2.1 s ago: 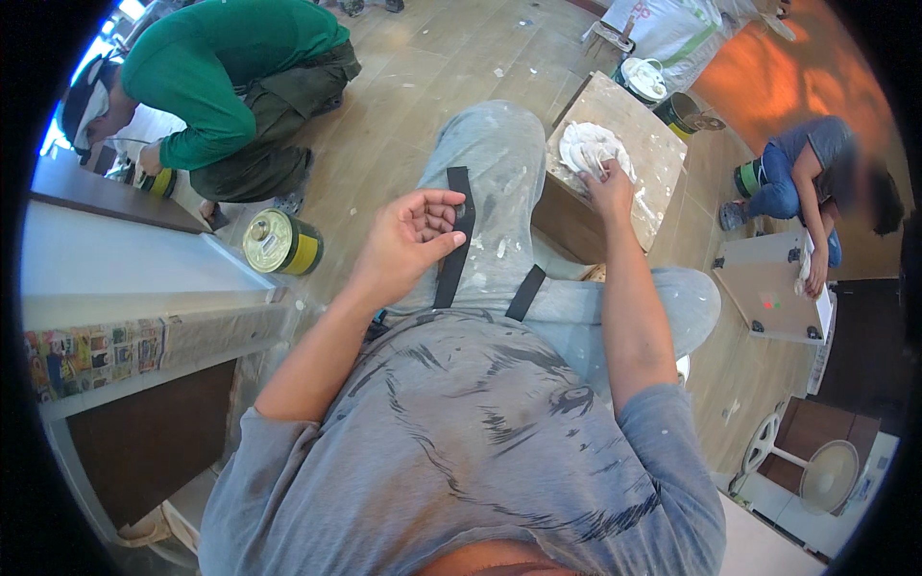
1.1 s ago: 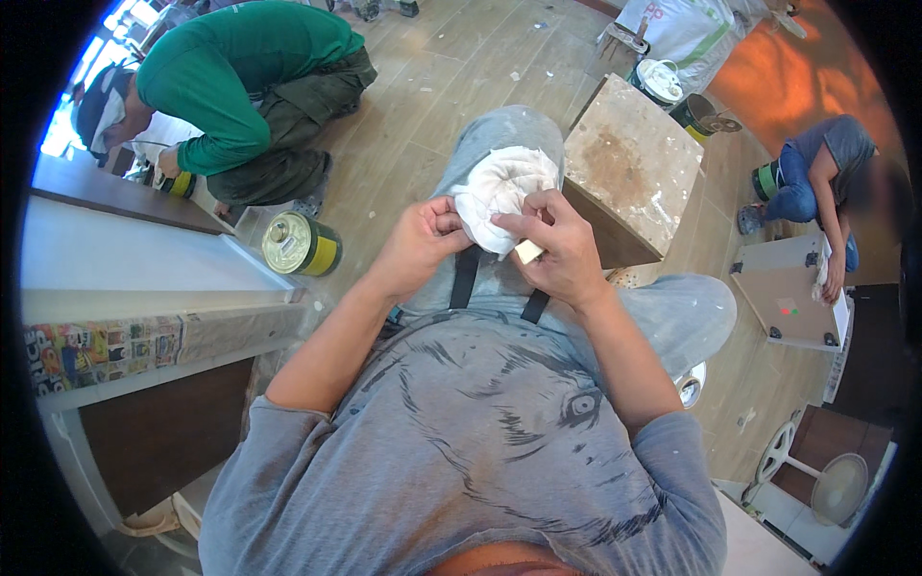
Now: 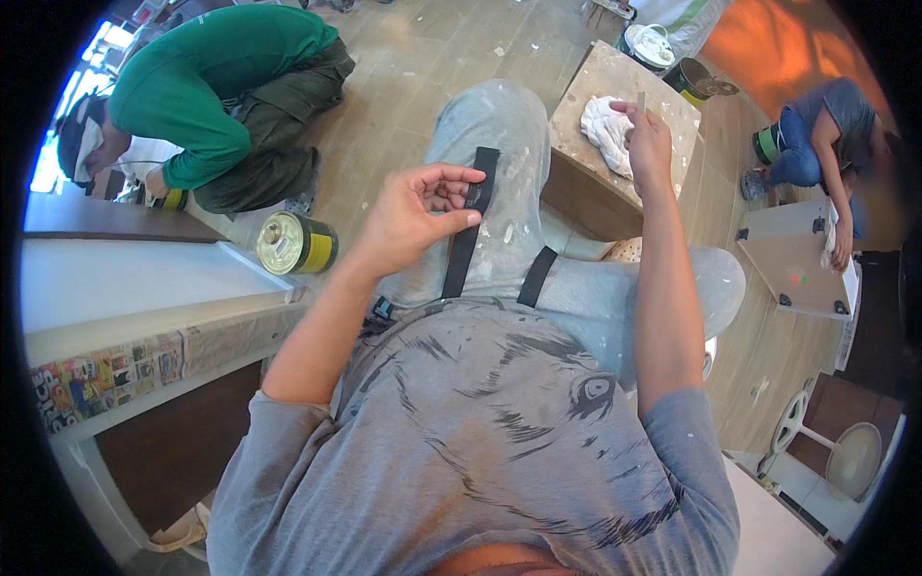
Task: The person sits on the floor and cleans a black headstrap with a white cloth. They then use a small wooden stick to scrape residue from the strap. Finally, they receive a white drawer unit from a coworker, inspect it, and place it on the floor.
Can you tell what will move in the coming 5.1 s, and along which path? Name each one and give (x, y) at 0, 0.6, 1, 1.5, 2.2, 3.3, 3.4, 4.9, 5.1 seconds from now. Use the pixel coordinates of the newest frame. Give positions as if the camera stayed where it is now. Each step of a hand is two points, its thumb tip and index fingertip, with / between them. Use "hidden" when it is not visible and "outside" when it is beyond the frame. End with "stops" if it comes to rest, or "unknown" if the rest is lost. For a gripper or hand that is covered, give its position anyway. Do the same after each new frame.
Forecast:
white cloth: (606, 132) (626, 139) stops
small scraper blade with beige handle: (641, 105) (565, 143) (555, 158) (511, 165) (511, 189) (513, 159) (512, 161) (514, 147) (514, 146)
left hand: (478, 217)/(481, 182) (471, 197)/(463, 200) (472, 175)/(470, 168) (488, 144)/(480, 144) (499, 142)/(481, 149) stops
right hand: (632, 112)/(616, 108) (529, 156)/(508, 154) (513, 180)/(500, 168) (491, 182)/(489, 166) (496, 195)/(497, 181) (491, 182)/(503, 175) (490, 183)/(502, 176) (493, 173)/(498, 162) (491, 175)/(499, 164)

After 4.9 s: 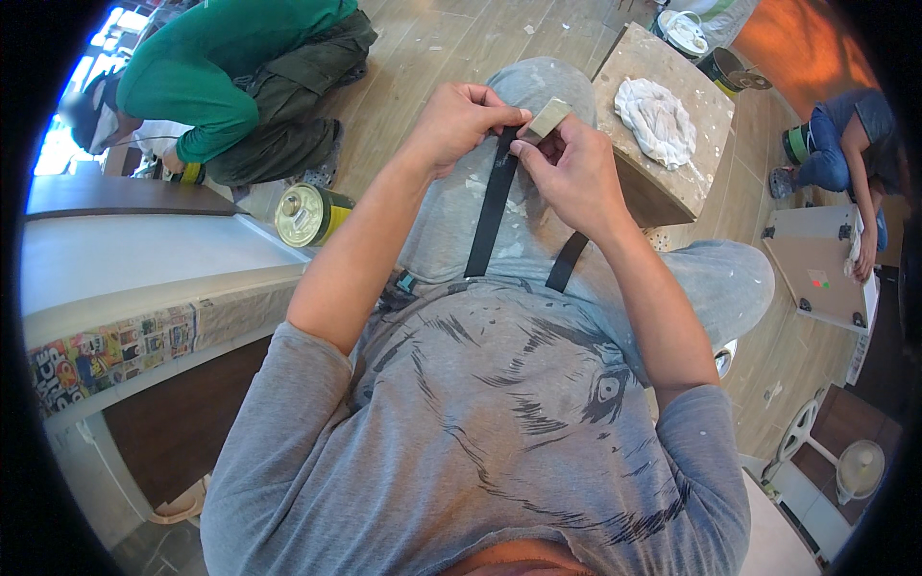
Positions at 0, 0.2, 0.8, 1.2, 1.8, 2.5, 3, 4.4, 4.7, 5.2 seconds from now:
small scraper blade with beige handle: (543, 121) (543, 121) (533, 137) (600, 151) (571, 208) (573, 209) (586, 180) (553, 228) (552, 230) (547, 238)
black strap: (496, 196) (495, 196) (492, 198) (495, 201) (517, 211) (500, 202) (518, 227) (490, 241) (483, 242) (473, 244)
left hand: (529, 117)/(510, 125) (527, 117)/(508, 125) (525, 116)/(504, 126) (486, 141)/(486, 126) (505, 236)/(505, 186) (491, 219)/(486, 209) (498, 231)/(497, 226) (497, 261)/(487, 231) (495, 257)/(488, 240) (499, 259)/(493, 247)
right hand: (520, 147)/(527, 136) (519, 150)/(527, 138) (516, 155)/(519, 148) (566, 171)/(554, 169) (515, 211)/(532, 217) (521, 228)/(527, 212) (549, 196)/(541, 173) (524, 258)/(516, 232) (521, 255)/(515, 235) (520, 254)/(517, 244)

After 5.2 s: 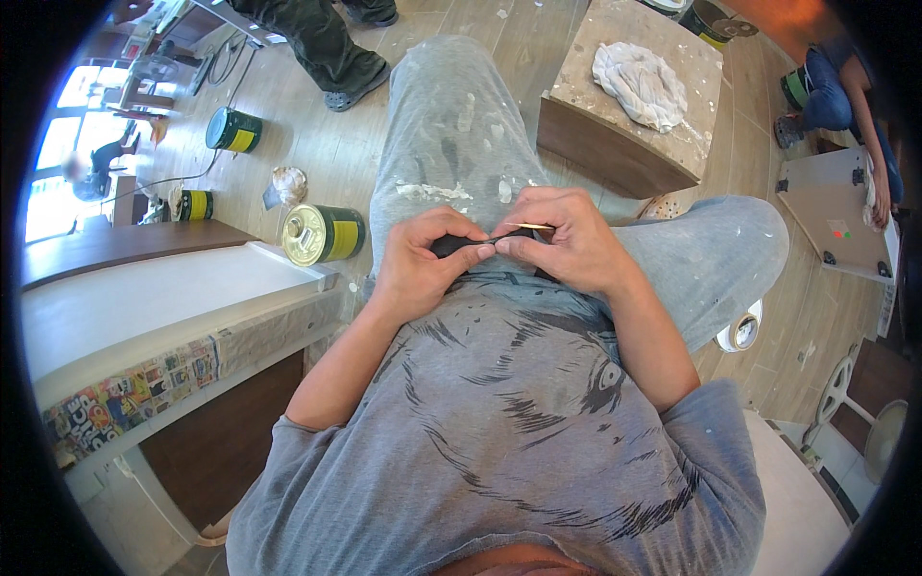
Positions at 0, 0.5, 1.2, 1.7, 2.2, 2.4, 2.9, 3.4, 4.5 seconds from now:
small scraper blade with beige handle: (532, 226) (555, 164) (515, 162) (497, 166) (496, 169) (495, 169) (497, 166) stops
left hand: (488, 255)/(480, 243) (477, 234)/(467, 226) (478, 227)/(473, 221) stops
right hand: (506, 247)/(502, 237) (550, 182)/(526, 173) (504, 202)/(495, 178) (493, 211)/(500, 192) (493, 209)/(504, 197) (492, 211)/(503, 199) (493, 208)/(503, 195) (492, 208)/(504, 196) (496, 206)/(509, 188)

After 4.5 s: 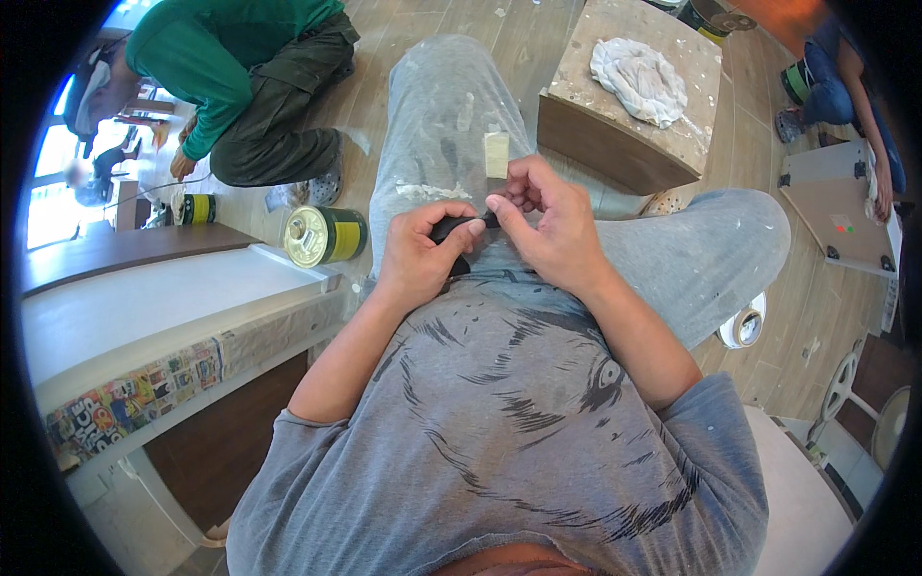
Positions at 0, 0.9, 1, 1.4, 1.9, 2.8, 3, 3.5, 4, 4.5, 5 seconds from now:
small scraper blade with beige handle: (497, 160) (499, 160) (494, 163) (504, 159) (498, 160) (524, 169) (525, 168) (510, 175) stops
left hand: (478, 229)/(476, 221) (477, 226)/(475, 220) (477, 227)/(475, 220) (477, 226)/(475, 220) (476, 223)/(474, 217) (471, 216)/(473, 201) (475, 223)/(469, 201) (475, 223)/(468, 209) stops

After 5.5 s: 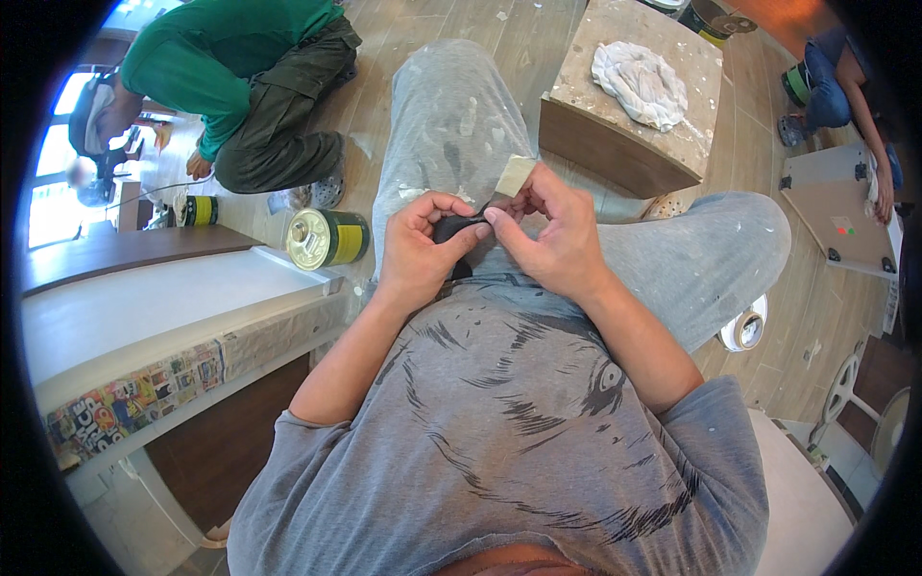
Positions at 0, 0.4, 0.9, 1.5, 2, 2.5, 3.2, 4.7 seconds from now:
small scraper blade with beige handle: (511, 180) (509, 183) (506, 179) (505, 180) (526, 168) (549, 162) (540, 146) (536, 174)
black strap: (452, 226) (453, 227) (453, 228) (454, 227) (458, 223) (469, 204) (447, 203) (465, 216)
left hand: (482, 230)/(471, 211) (482, 230)/(474, 218) (482, 228)/(474, 220) (482, 227)/(474, 219) (481, 231)/(473, 211) (468, 217)/(455, 183) (364, 126)/(365, 140) (475, 200)/(474, 176)
right hand: (491, 213)/(515, 205) (493, 214)/(516, 206) (493, 213)/(513, 204) (493, 214)/(509, 201) (503, 202)/(514, 185) (507, 188)/(509, 169) (507, 173)/(510, 161) (500, 180)/(497, 168)

